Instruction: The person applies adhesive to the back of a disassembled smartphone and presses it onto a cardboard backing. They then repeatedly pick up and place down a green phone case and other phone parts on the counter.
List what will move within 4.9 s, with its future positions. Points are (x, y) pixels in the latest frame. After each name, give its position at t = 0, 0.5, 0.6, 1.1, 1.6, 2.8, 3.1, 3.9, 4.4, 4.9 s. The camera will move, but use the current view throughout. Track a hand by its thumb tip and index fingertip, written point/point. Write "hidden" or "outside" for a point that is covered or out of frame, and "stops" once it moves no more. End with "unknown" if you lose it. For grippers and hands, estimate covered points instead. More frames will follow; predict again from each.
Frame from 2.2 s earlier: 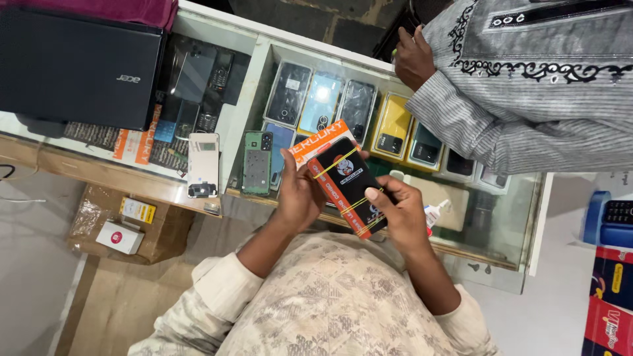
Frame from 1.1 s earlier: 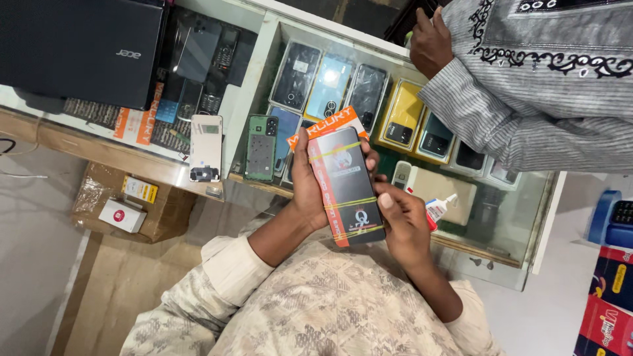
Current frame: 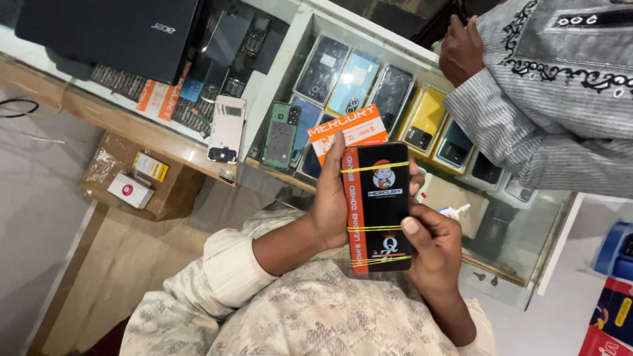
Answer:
left hand: (331, 129)/(409, 170) (332, 136)/(394, 152) (332, 134)/(391, 151) (335, 133)/(389, 152) (335, 128)/(392, 148) (338, 129)/(403, 153) (338, 131)/(404, 156) (339, 132)/(419, 175) (325, 130)/(399, 144) (336, 137)/(387, 154)
right hand: (408, 220)/(397, 214) (409, 211)/(395, 205) (403, 208)/(391, 202) (403, 200)/(387, 202) (406, 200)/(390, 196) (410, 216)/(393, 211) (409, 219)/(393, 214) (407, 227)/(395, 217) (411, 227)/(399, 201) (418, 212)/(392, 191)

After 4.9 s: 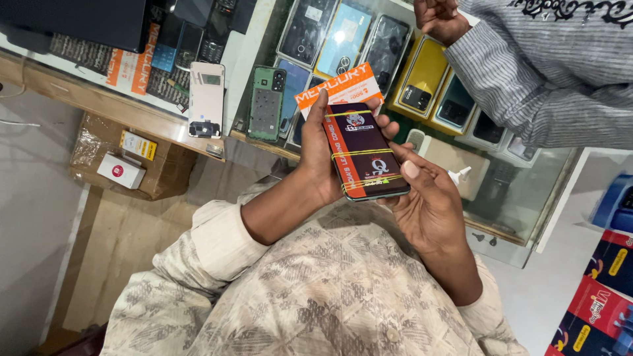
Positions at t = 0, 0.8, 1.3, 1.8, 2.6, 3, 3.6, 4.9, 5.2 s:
phone wrapped in yellow rubber bands: (366, 152) (360, 147) (360, 144) (365, 145) (363, 141) (357, 136) (359, 141) (306, 183) (275, 173)
left hand: (320, 90)/(376, 104) (311, 81)/(375, 84) (305, 74)/(376, 75) (310, 83)/(373, 85) (306, 89)/(364, 91) (292, 87)/(350, 77) (293, 93)/(359, 68) (297, 159)/(293, 132) (262, 145)/(265, 120)
right hand: (413, 165)/(385, 145) (384, 202)/(403, 155) (392, 198)/(408, 174) (399, 187)/(413, 164) (385, 182)/(406, 166) (367, 198)/(382, 177) (423, 177)/(411, 121) (364, 146)/(369, 103) (353, 115)/(345, 67)

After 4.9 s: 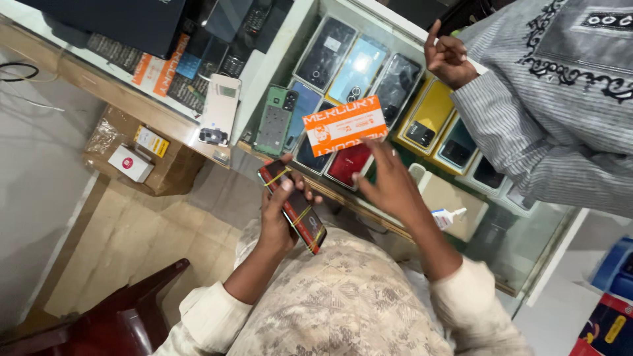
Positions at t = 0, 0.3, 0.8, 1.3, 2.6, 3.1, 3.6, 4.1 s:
phone wrapped in yellow rubber bands: (293, 206) (265, 192) (243, 155) (290, 177) (197, 179) (162, 152) (193, 134) (315, 148)
orange and white Mercury cardboard piece: (344, 126) (328, 126) (343, 141) (316, 162) (349, 169) stops
left hand: (287, 182)/(289, 156) (255, 165)/(264, 140) (241, 127)/(255, 110) (302, 148)/(308, 136) (138, 162)/(175, 135) (101, 135)/(141, 115) (136, 115)/(168, 101) (265, 110)/(311, 113)
right hand: (356, 177)/(366, 138) (351, 145)/(349, 100) (372, 172)/(383, 174) (344, 179)/(371, 159) (243, 145)/(242, 136) (231, 136)/(233, 133) (271, 116)/(272, 116) (392, 205)/(396, 199)

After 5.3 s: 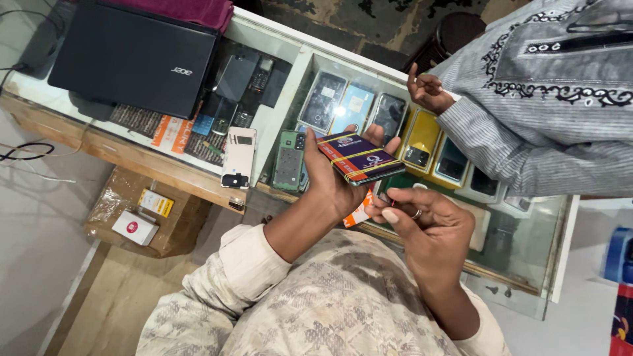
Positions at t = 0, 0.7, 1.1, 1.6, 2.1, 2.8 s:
phone wrapped in yellow rubber bands: (359, 158) (362, 171) (367, 181) (372, 187) (370, 183) (365, 193)
left hand: (306, 131)/(351, 129) (307, 136)/(348, 133) (315, 142)/(355, 137) (322, 147)/(362, 141) (319, 140)/(359, 136) (302, 145)/(370, 117)
right hand: (389, 210)/(393, 194) (385, 220)/(388, 212) (380, 229)/(397, 210) (390, 224)/(406, 217) (383, 224)/(399, 223) (367, 263)/(383, 257)

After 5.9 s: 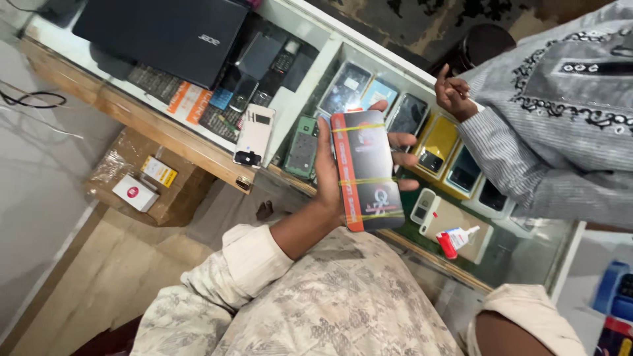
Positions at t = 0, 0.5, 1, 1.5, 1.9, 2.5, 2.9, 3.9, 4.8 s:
phone wrapped in yellow rubber bands: (367, 170) (365, 171) (360, 171) (334, 186) (350, 189) (367, 177) (365, 173) (393, 177) (410, 185)
orange and white Mercury cardboard piece: hidden hidden hidden (358, 169) (358, 169) (358, 169) (358, 169) (384, 176) (408, 186)
green phone back case: (303, 146) (303, 146) (303, 146) (303, 146) (303, 146) (303, 146) (303, 146) (324, 146) (332, 156)
left hand: (315, 118)/(384, 106) (319, 112)/(398, 98) (318, 116)/(387, 108) (314, 147)/(342, 150) (354, 176)/(335, 170) (364, 170)/(342, 155) (264, 149)/(251, 130) (309, 174)/(308, 159) (322, 192)/(320, 159)

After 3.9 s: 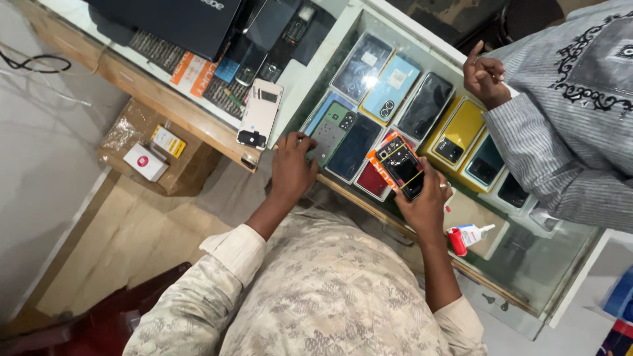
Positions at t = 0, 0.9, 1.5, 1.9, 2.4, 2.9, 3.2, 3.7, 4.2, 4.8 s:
phone wrapped in yellow rubber bands: (403, 168) (419, 178) stops
orange and white Mercury cardboard piece: (393, 167) (417, 179) stops
green phone back case: (330, 133) (339, 143) (338, 139) (349, 140) stops
left hand: (314, 161)/(313, 145) (326, 181)/(326, 146) (335, 172)/(330, 146) (334, 168)/(339, 137) (378, 167)/(383, 174) (387, 186)/(389, 195) (386, 186)/(384, 194) (417, 202)/(419, 204) (430, 213)/(425, 219) (414, 301)/(407, 302)
right hand: (397, 192)/(424, 159) (351, 131)/(355, 130) (347, 122)/(352, 122) (365, 128)/(371, 129) (390, 168)/(395, 167) (399, 196)/(404, 194) (409, 192)/(409, 195) (507, 237)/(514, 238) (506, 257)/(508, 255) (422, 348)/outside

